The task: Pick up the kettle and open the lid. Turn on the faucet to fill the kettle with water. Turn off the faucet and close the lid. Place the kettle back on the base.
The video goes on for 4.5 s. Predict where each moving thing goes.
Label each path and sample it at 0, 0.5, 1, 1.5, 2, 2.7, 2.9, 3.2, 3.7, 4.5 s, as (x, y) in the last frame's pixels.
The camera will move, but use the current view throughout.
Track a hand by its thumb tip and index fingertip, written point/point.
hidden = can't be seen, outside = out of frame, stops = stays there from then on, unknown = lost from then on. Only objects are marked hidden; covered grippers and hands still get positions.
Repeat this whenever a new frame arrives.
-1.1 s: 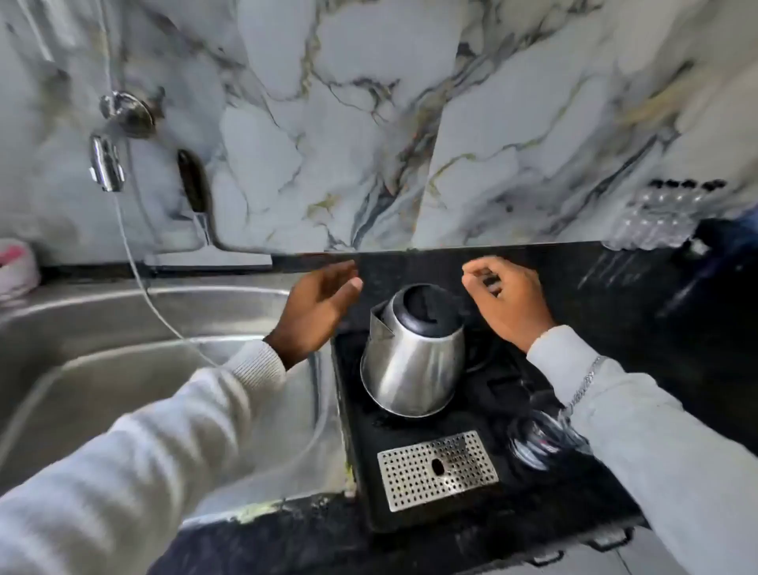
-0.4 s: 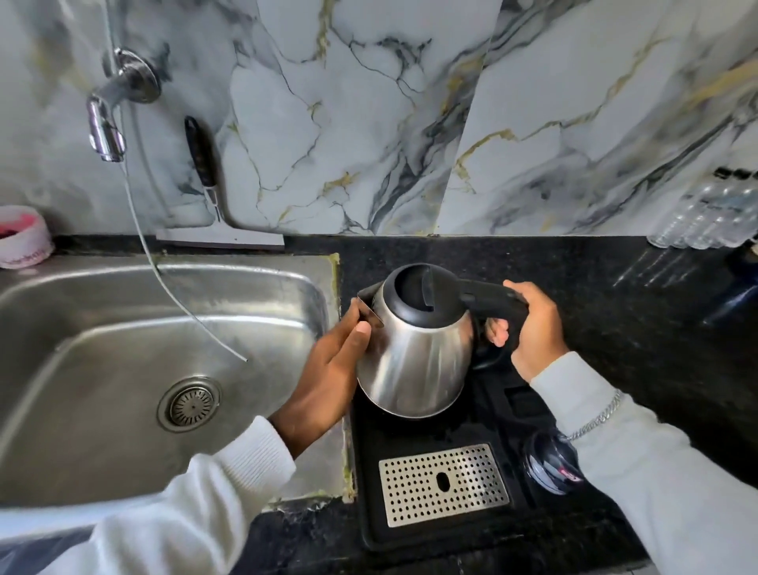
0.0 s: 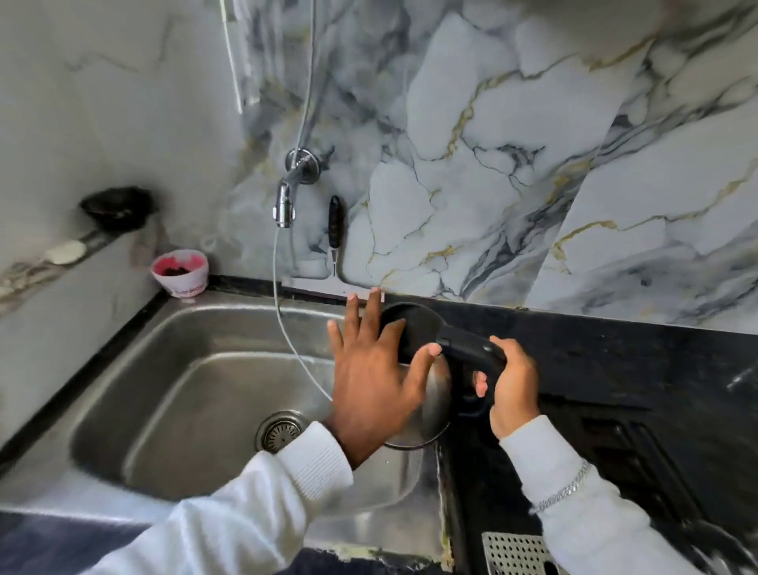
stainless steel kettle with black lid and handle: (417, 377) (298, 332) (299, 304) (283, 287) (281, 287) (278, 289) (286, 295) (294, 298) (331, 330) (523, 401)
left hand: (435, 351)/(411, 329) (336, 279)/(370, 232) (249, 202)/(258, 193) (271, 212)/(275, 210) (263, 206)/(272, 205) (290, 198)/(274, 206) (280, 190)/(274, 180) (304, 231)/(310, 202) (304, 289)/(311, 248) (470, 378)/(485, 357)
right hand: (490, 338)/(480, 360) (391, 310)/(383, 324) (373, 289)/(359, 301) (348, 272)/(338, 281) (346, 269)/(335, 280) (342, 270)/(333, 281) (349, 273)/(340, 283) (378, 279)/(362, 296) (422, 289)/(404, 306) (621, 368)/(616, 391)

